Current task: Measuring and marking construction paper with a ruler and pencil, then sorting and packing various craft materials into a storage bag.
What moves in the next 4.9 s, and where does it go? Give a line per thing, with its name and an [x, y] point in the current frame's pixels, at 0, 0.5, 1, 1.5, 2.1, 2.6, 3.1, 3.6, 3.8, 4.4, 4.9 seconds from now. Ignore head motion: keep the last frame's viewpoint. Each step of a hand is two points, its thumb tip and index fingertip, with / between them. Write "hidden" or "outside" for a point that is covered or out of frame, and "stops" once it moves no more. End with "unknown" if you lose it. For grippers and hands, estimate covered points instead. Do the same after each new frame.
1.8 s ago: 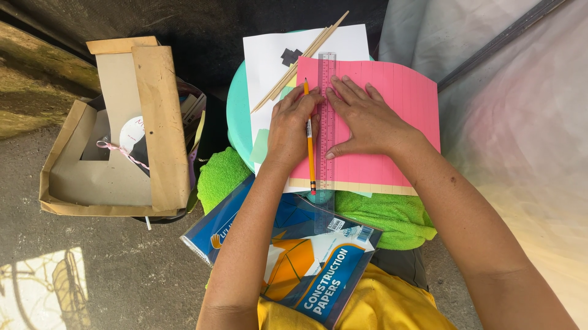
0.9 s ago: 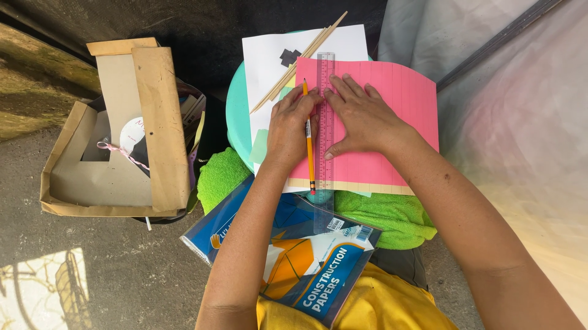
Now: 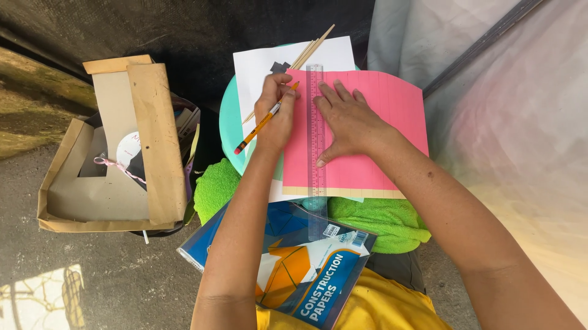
yellow pencil: [266, 119] [283, 110] [288, 104] [290, 104] [285, 122] [274, 178] [270, 207] [269, 208] [268, 207] [264, 180] [286, 160]
left hand: [289, 90]/[293, 77] [299, 90]/[304, 84] [300, 83]/[305, 77] [301, 81]/[306, 76] [302, 104]/[305, 102] [300, 160]/[305, 161] [299, 187]/[304, 192] [299, 190]/[303, 196] [299, 190]/[303, 196] [276, 141]/[283, 135] [290, 128]/[293, 117]

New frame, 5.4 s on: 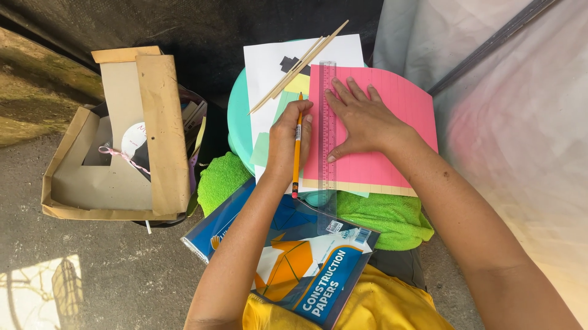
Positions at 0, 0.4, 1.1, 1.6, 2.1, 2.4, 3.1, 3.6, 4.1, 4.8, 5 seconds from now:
left hand: [306, 114]/[311, 104] [309, 113]/[315, 102] [312, 120]/[320, 105] [313, 122]/[322, 108] [314, 122]/[322, 108] [314, 122]/[322, 109] [314, 122]/[324, 112] stops

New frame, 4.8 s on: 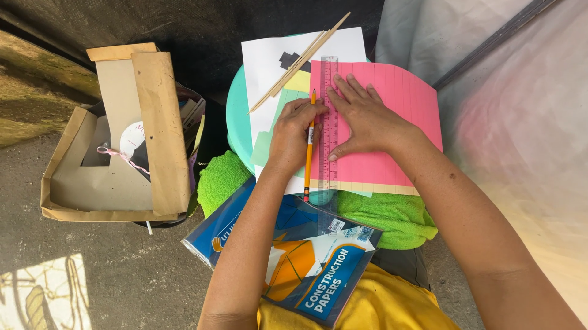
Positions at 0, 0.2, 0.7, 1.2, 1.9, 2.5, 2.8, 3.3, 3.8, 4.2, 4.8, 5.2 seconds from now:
yellow pencil: [310, 145] [309, 145] [310, 145] [310, 145] [310, 144] [311, 143] [311, 144] [302, 141] [294, 101] [302, 94] stops
left hand: [316, 122]/[327, 111] [316, 123]/[327, 111] [317, 123]/[327, 111] [317, 123]/[328, 111] [316, 123]/[326, 111] [316, 121]/[328, 110] [317, 122]/[327, 110] [320, 108]/[327, 99] [316, 79]/[321, 73] [322, 78]/[325, 69] stops
right hand: [328, 162]/[331, 90] [328, 162]/[331, 90] [328, 162]/[331, 90] [328, 163]/[331, 90] [329, 163]/[331, 89] [330, 162]/[331, 88] [330, 162]/[331, 88] [333, 165]/[333, 92] [336, 165]/[336, 93] [342, 169]/[336, 97] stops

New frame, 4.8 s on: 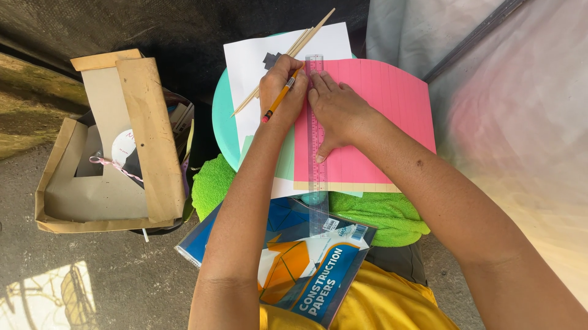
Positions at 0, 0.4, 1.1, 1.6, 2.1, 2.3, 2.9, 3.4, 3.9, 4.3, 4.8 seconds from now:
yellow pencil: [282, 94] [282, 94] [270, 149] [266, 190] [263, 191] [235, 180] [284, 139] stops
left hand: [300, 74]/[303, 67] [301, 73]/[301, 67] [296, 137]/[301, 137] [296, 175]/[301, 181] [299, 183]/[297, 190] [280, 151]/[285, 150] [287, 119]/[299, 101] [285, 121]/[296, 101] [287, 120]/[299, 101] [290, 119]/[300, 100] [292, 117]/[300, 100]
right hand: [325, 165]/[315, 93] [324, 165]/[315, 94] [318, 163]/[315, 90] [318, 163]/[315, 89] [325, 164]/[315, 90] [324, 163]/[315, 90] [317, 160]/[314, 88] [315, 159]/[313, 86] [312, 160]/[306, 87] stops

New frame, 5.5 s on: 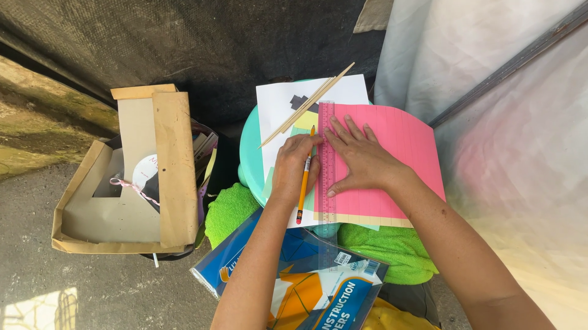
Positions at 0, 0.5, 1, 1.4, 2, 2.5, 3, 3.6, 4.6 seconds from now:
yellow pencil: [306, 174] [306, 174] [306, 174] [307, 175] [290, 168] [291, 168] [281, 168] [294, 148] [301, 149]
left hand: [315, 156]/[324, 141] [315, 156]/[323, 140] [314, 155]/[324, 141] [315, 155]/[324, 141] [305, 139]/[311, 133] [305, 139]/[311, 133] [295, 135]/[304, 129] [311, 124]/[315, 123] [315, 127]/[318, 124]

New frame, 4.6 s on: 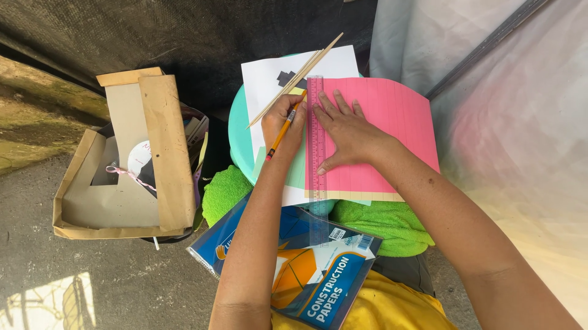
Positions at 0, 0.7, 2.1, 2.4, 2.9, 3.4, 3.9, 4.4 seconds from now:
yellow pencil: [287, 126] [299, 180] [276, 208] [285, 168] [287, 147] [293, 184] [305, 222] [317, 229]
clear plastic ruler: [317, 160] [318, 160] [319, 160] [319, 160] [320, 161] [327, 164] stops
pink construction paper sheet: [370, 139] [372, 138] [372, 139] [372, 138] [374, 140] [375, 152] stops
left hand: [300, 102]/[303, 99] [309, 150]/[311, 152] [299, 188]/[301, 198] [303, 148]/[303, 154] [290, 116]/[290, 103] [300, 160]/[305, 145] [331, 202]/[325, 179] [333, 217]/[323, 194]
right hand: [318, 175]/[317, 106] [320, 175]/[317, 107] [321, 173]/[319, 107] [319, 173]/[318, 106] [322, 177]/[321, 110] [327, 191]/[330, 146] [337, 192]/[336, 164] [439, 173]/[454, 162]

